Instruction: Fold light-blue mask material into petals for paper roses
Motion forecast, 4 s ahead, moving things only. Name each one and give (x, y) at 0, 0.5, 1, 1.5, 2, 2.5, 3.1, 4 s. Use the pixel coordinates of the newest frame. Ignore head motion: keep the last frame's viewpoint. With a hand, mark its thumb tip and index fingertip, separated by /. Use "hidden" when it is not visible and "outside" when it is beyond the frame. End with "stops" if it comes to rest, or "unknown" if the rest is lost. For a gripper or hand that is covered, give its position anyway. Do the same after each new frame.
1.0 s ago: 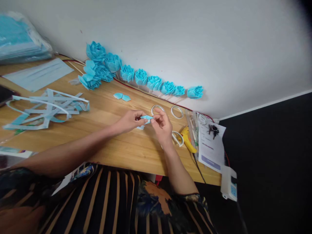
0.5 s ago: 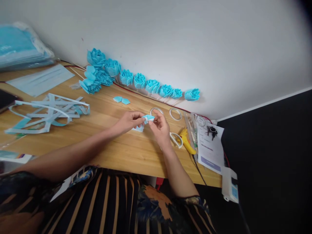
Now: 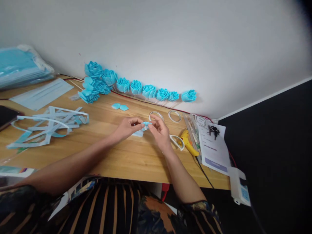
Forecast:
light-blue mask-material petal: (147, 124) (147, 121) (146, 124) (147, 126) (148, 124) (146, 121) (148, 124) (129, 107)
left hand: (146, 125)/(143, 127) (145, 124)/(142, 127) (145, 124)/(141, 127) (148, 130)/(139, 133) (147, 128)/(144, 130) (145, 123)/(141, 125) (146, 125)/(143, 129) (130, 110)/(129, 108)
right hand: (150, 124)/(150, 116) (149, 124)/(150, 115) (150, 124)/(150, 115) (153, 122)/(150, 116) (157, 119)/(153, 114) (147, 126)/(148, 115) (151, 123)/(151, 116) (156, 120)/(153, 115)

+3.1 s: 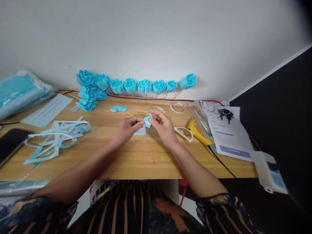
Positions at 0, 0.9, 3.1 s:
light-blue mask-material petal: (148, 121) (126, 108) (118, 114)
small folded blue petal: (115, 109) hidden (108, 105)
left hand: (145, 123)/(143, 127) (126, 110)/(126, 109) (106, 106)/(108, 105)
right hand: (149, 119)/(148, 112) (154, 114)/(150, 110) (145, 126)/(139, 124)

